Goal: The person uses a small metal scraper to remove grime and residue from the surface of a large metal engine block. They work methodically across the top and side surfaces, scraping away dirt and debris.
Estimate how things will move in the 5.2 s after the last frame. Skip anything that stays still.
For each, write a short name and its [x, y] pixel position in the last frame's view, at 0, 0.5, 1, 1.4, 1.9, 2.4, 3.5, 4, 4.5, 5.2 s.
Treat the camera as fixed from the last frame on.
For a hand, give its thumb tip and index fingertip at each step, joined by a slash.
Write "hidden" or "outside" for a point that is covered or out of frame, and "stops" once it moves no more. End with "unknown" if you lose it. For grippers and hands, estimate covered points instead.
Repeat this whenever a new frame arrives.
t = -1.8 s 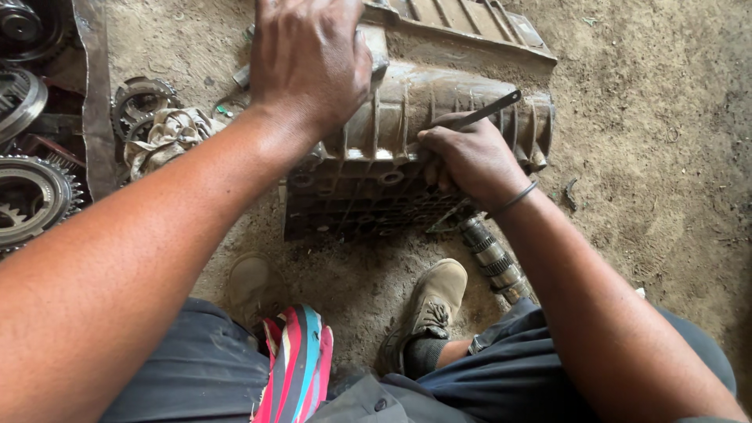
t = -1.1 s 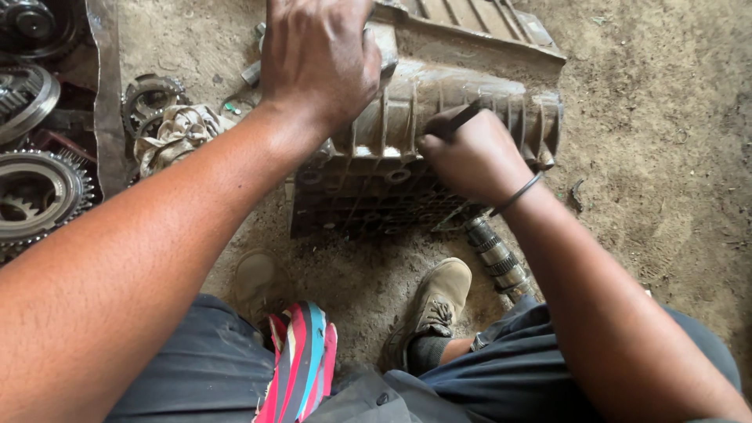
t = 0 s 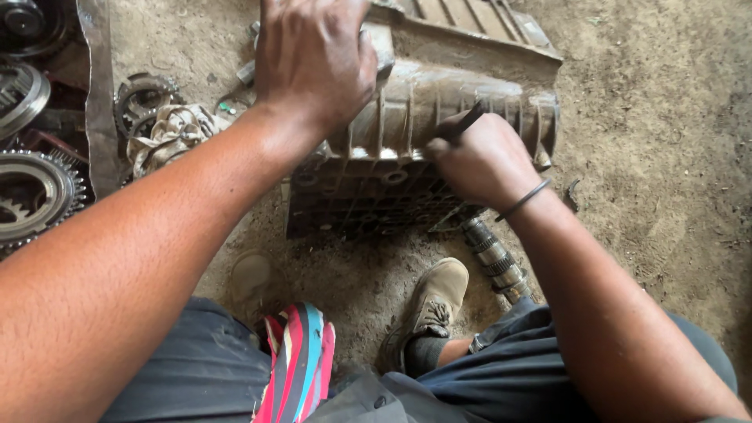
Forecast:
thin flat metal scraper blade: [462, 123] [473, 118] [464, 163] [475, 153] [520, 110] [463, 67] [438, 104] stops
left hand: [340, 28]/[358, 11] [345, 30]/[356, 9] [343, 29]/[351, 13] [340, 28]/[353, 22] [372, 58]/[367, 43] [421, 91]/[404, 97] [386, 67]/[377, 48] [377, 51]/[379, 42] [372, 30]/[374, 14] [363, 31]/[363, 23]
right hand: [431, 139]/[426, 141] [428, 138]/[425, 142] [433, 166]/[433, 173] [424, 148]/[428, 151] [454, 112]/[460, 116] [474, 81]/[464, 100] [463, 99]/[461, 106] [445, 85]/[463, 94] [441, 93]/[459, 95] [432, 94]/[450, 104]

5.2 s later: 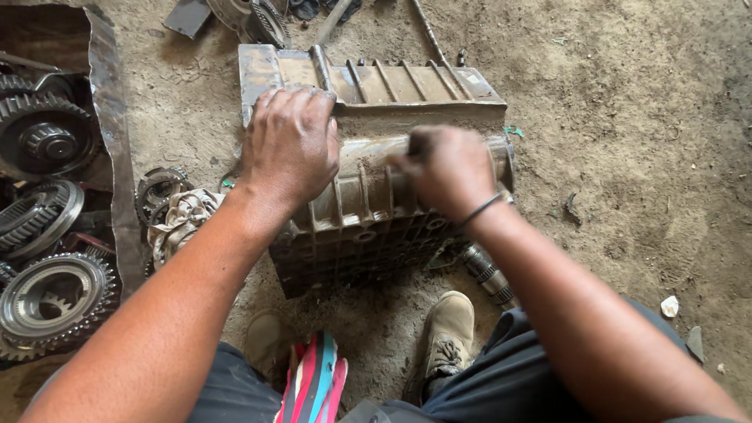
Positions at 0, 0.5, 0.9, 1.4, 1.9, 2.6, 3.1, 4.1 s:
thin flat metal scraper blade: [400, 155] [399, 155] [393, 159] [386, 165] [378, 171] [398, 157] [395, 161] [390, 168]
right hand: [390, 152]/[410, 155] [392, 153]/[410, 153] [391, 152]/[407, 152] [388, 156]/[412, 160] [385, 158]/[412, 157] [397, 156]/[425, 156] [389, 159]/[418, 165] [386, 168]/[409, 178]

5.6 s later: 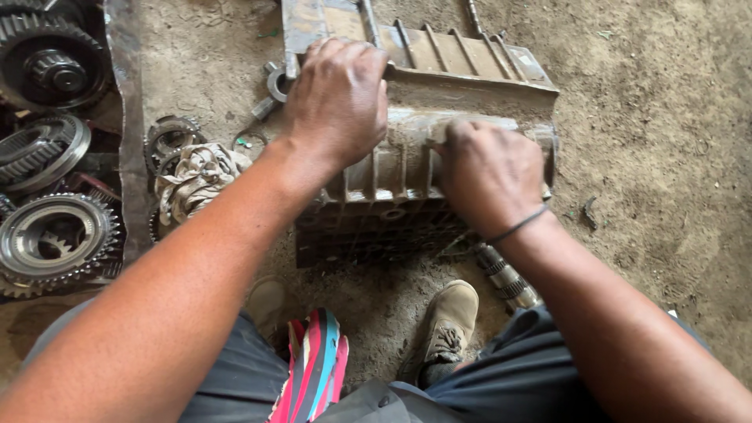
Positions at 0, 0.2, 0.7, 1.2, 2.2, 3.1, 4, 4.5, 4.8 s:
right hand: [438, 137]/[446, 155] [433, 140]/[443, 160] [438, 134]/[445, 164] [433, 139]/[439, 157] [428, 133]/[437, 146] [435, 129]/[448, 143] [423, 141]/[432, 150] [419, 160]/[432, 163] [424, 146]/[438, 152]

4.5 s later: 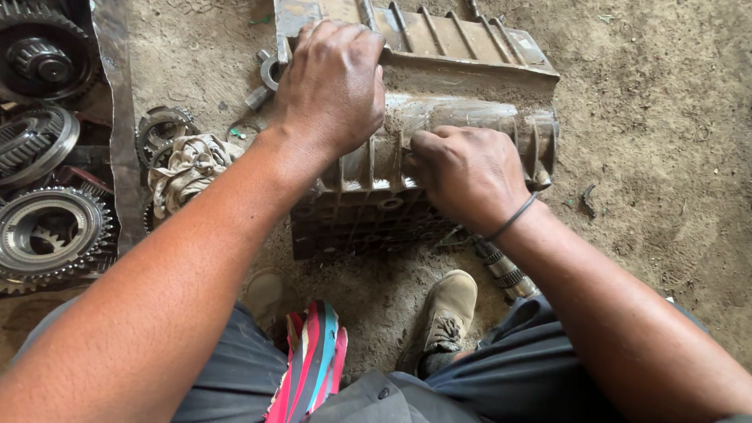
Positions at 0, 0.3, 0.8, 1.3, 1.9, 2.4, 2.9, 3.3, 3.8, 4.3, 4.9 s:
thin flat metal scraper blade: hidden hidden hidden hidden [436, 132] [422, 143] hidden hidden hidden hidden hidden
left hand: [361, 67]/[365, 56] [357, 64]/[364, 59] [353, 63]/[363, 53] [360, 65]/[362, 57] [360, 64]/[365, 54] [359, 63]/[366, 54] [357, 61]/[363, 56] [358, 63]/[365, 57] [352, 58]/[364, 63] [351, 57]/[365, 59] [343, 58]/[362, 56]
right hand: [412, 153]/[425, 157] [417, 140]/[432, 145] [415, 156]/[431, 169] [430, 145]/[436, 144] [445, 121]/[450, 128] [436, 129]/[446, 137] [425, 131]/[437, 141] [433, 131]/[444, 144] [435, 133]/[442, 144] [428, 134]/[431, 141] [411, 133]/[421, 144]

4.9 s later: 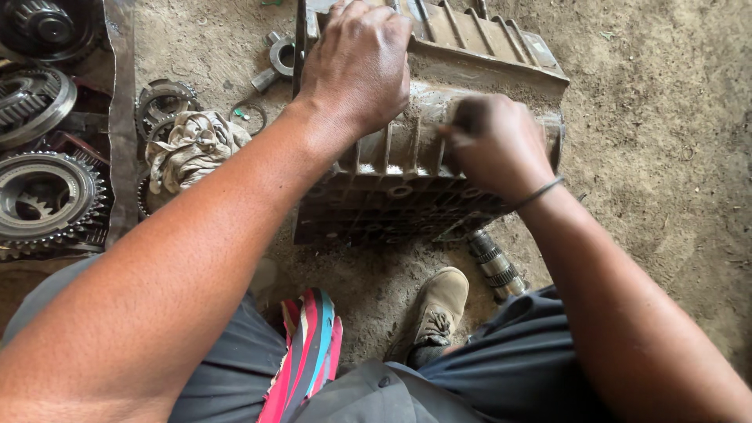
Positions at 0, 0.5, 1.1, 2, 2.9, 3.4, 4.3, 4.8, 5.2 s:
thin flat metal scraper blade: hidden hidden hidden hidden [448, 99] [507, 86] [492, 127] [485, 117] [498, 115]
left hand: [375, 43]/[393, 44] [375, 43]/[393, 45] [375, 45]/[391, 45] [373, 44]/[389, 44] [440, 107]/[431, 105] [438, 81]/[434, 90] [401, 69]/[400, 69] [400, 65]/[402, 69] [403, 62]/[408, 64]
right hand: [436, 125]/[444, 137] [445, 121]/[460, 139] [444, 118]/[452, 133] [441, 124]/[454, 137] [460, 103]/[468, 107] [513, 104]/[489, 116] [434, 125]/[438, 150] [435, 130]/[436, 146] [438, 124]/[442, 145]

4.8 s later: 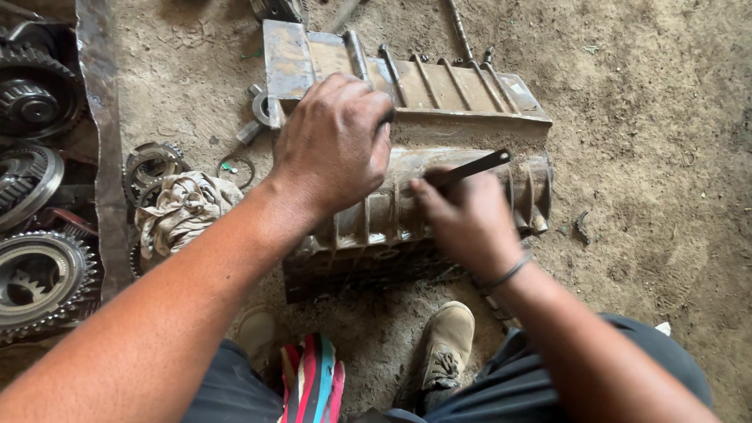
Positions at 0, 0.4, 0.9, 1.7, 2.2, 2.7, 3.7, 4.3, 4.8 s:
thin flat metal scraper blade: [469, 169] [482, 168] [454, 205] [446, 216] [443, 212] [473, 214] hidden [414, 163] [395, 187]
left hand: [371, 124]/[375, 127] [375, 120]/[380, 121] [373, 120]/[379, 122] [371, 115]/[378, 118] [369, 116]/[378, 113] [365, 115]/[373, 114] [334, 165]/[343, 150] [326, 172]/[336, 155] [320, 152]/[314, 121]
right hand: [417, 188]/[421, 200] [418, 182]/[425, 201] [410, 191]/[417, 207] [412, 190]/[417, 203] [418, 189]/[428, 203] [414, 193]/[430, 207] [363, 192]/[373, 193] [384, 166]/[377, 168] [372, 188]/[375, 185]

